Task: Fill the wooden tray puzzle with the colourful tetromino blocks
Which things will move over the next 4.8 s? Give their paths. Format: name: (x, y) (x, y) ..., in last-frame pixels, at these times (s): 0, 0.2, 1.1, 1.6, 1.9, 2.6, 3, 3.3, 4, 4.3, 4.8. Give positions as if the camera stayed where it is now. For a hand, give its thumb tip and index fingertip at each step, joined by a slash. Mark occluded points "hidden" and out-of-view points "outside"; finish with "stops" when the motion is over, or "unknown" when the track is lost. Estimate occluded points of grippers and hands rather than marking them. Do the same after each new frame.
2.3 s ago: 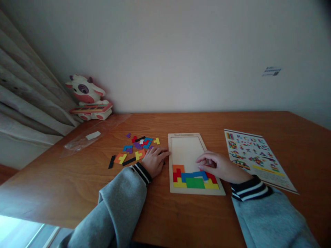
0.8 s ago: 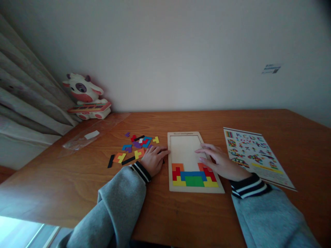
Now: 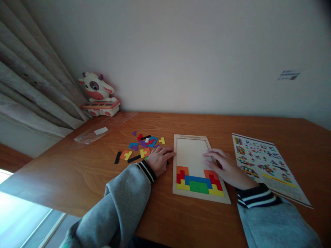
wooden puzzle tray: (195, 165) (195, 165) (195, 165) (195, 165) (195, 165) (195, 165) (195, 165) (195, 165) (192, 169) (183, 166) (185, 166)
left hand: (165, 160)/(176, 154) (167, 159)/(175, 155) (145, 159)/(145, 148) (146, 159)/(146, 151) (147, 157)/(147, 152) (148, 157)/(148, 149) (147, 159)/(150, 152) (149, 174)/(151, 166) (147, 167)/(151, 162) stops
right hand: (207, 161)/(204, 157) (207, 159)/(204, 155) (212, 162)/(209, 155) (201, 153)/(197, 147) (217, 150)/(214, 145) (211, 152)/(208, 149) (211, 153)/(208, 150) (210, 153)/(208, 150) (185, 160)/(181, 160) (157, 182)/(157, 173) (199, 180)/(193, 166)

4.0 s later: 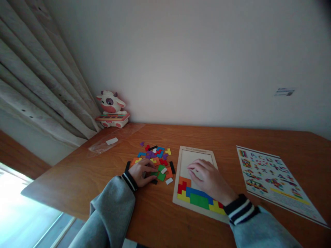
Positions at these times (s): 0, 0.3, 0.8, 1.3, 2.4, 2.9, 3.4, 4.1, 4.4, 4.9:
wooden puzzle tray: (199, 180) (190, 177) (192, 178) (200, 179) (204, 178) stops
green square block: (154, 175) (153, 174) (155, 174) (155, 173) hidden (192, 172) (201, 173) (199, 183) stops
green square block: (161, 168) (161, 168) (161, 168) (161, 168) (161, 168) (161, 168) (161, 168) (162, 168) (162, 168) (187, 176)
left hand: (156, 177)/(159, 172) (156, 178)/(159, 172) (157, 179)/(159, 172) (157, 178)/(159, 171) (163, 162)/(166, 158) (189, 179)/(196, 177) (160, 171)/(163, 163) (163, 169)/(168, 167) (164, 170)/(167, 165) (186, 184)/(189, 170)
right hand: (191, 171)/(188, 170) (166, 192)/(165, 183) (207, 192)/(200, 178) (219, 188)/(212, 185) (212, 164)/(211, 156) (194, 174)/(189, 170) (203, 173)/(200, 171) (200, 181)/(198, 181) (199, 182)/(198, 182) (194, 182)/(191, 174)

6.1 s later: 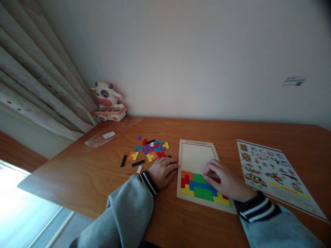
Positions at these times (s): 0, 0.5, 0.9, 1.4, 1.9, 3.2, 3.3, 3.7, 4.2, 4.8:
left hand: (176, 172)/(180, 167) (176, 172)/(180, 167) (177, 172)/(178, 165) (145, 152)/(148, 148) (151, 158)/(153, 151) (153, 164)/(154, 156) (152, 165)/(153, 156) (152, 165)/(155, 157) (154, 164)/(158, 158) (153, 166)/(154, 156)
right hand: (204, 175)/(207, 177) (205, 166)/(202, 165) (204, 167)/(202, 159) stops

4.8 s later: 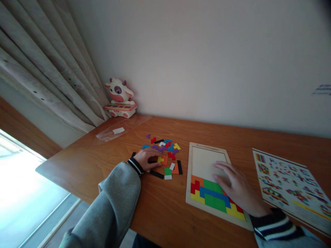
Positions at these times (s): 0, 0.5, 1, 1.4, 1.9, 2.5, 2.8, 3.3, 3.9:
interlocked orange U and yellow T blocks: (162, 160) (164, 160) (164, 160) (173, 160) (200, 167) (201, 169) (199, 167) (196, 171) (197, 173)
left hand: (161, 166)/(163, 156) (163, 166)/(166, 157) (164, 166)/(166, 156) (173, 165)/(174, 156) (206, 172)/(200, 168) (198, 176)/(203, 171) (195, 180)/(202, 174) (200, 186)/(201, 177) (196, 181)/(197, 177)

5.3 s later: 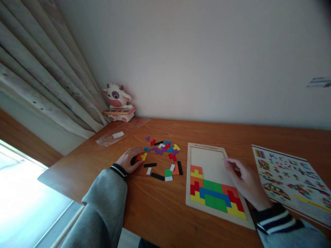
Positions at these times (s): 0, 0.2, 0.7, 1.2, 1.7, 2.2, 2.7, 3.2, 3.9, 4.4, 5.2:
interlocked orange U and yellow T blocks: (142, 157) (141, 157) (142, 158) (148, 160) (149, 159) (150, 158) (170, 164) (212, 169) (210, 171) (217, 168) (212, 170)
left hand: (142, 161)/(145, 151) (144, 160)/(146, 153) (145, 162)/(145, 154) (150, 164)/(152, 158) (152, 161)/(153, 157) (153, 161)/(155, 155) (172, 170)/(173, 161) (219, 178)/(217, 167) (208, 178)/(205, 174) stops
right hand: (226, 165)/(223, 161) (226, 165)/(224, 162) (226, 165)/(223, 162) (225, 166)/(222, 163) (225, 166)/(222, 163) (225, 166)/(222, 164) (224, 165)/(222, 162) (225, 163)/(222, 161) (221, 176)/(208, 168) (220, 174)/(210, 168) (218, 174)/(210, 168)

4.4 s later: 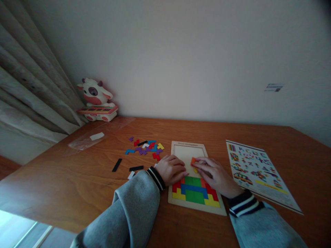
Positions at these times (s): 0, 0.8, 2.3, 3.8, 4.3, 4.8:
interlocked orange U and yellow T blocks: (197, 165) (193, 166) (204, 173) stops
left hand: (188, 174)/(186, 171) (188, 175)/(187, 172) (188, 175)/(187, 172) (153, 152)/(153, 144) stops
right hand: (199, 170)/(191, 165) (198, 170)/(191, 164) (208, 165)/(199, 164) (205, 166)/(198, 159) stops

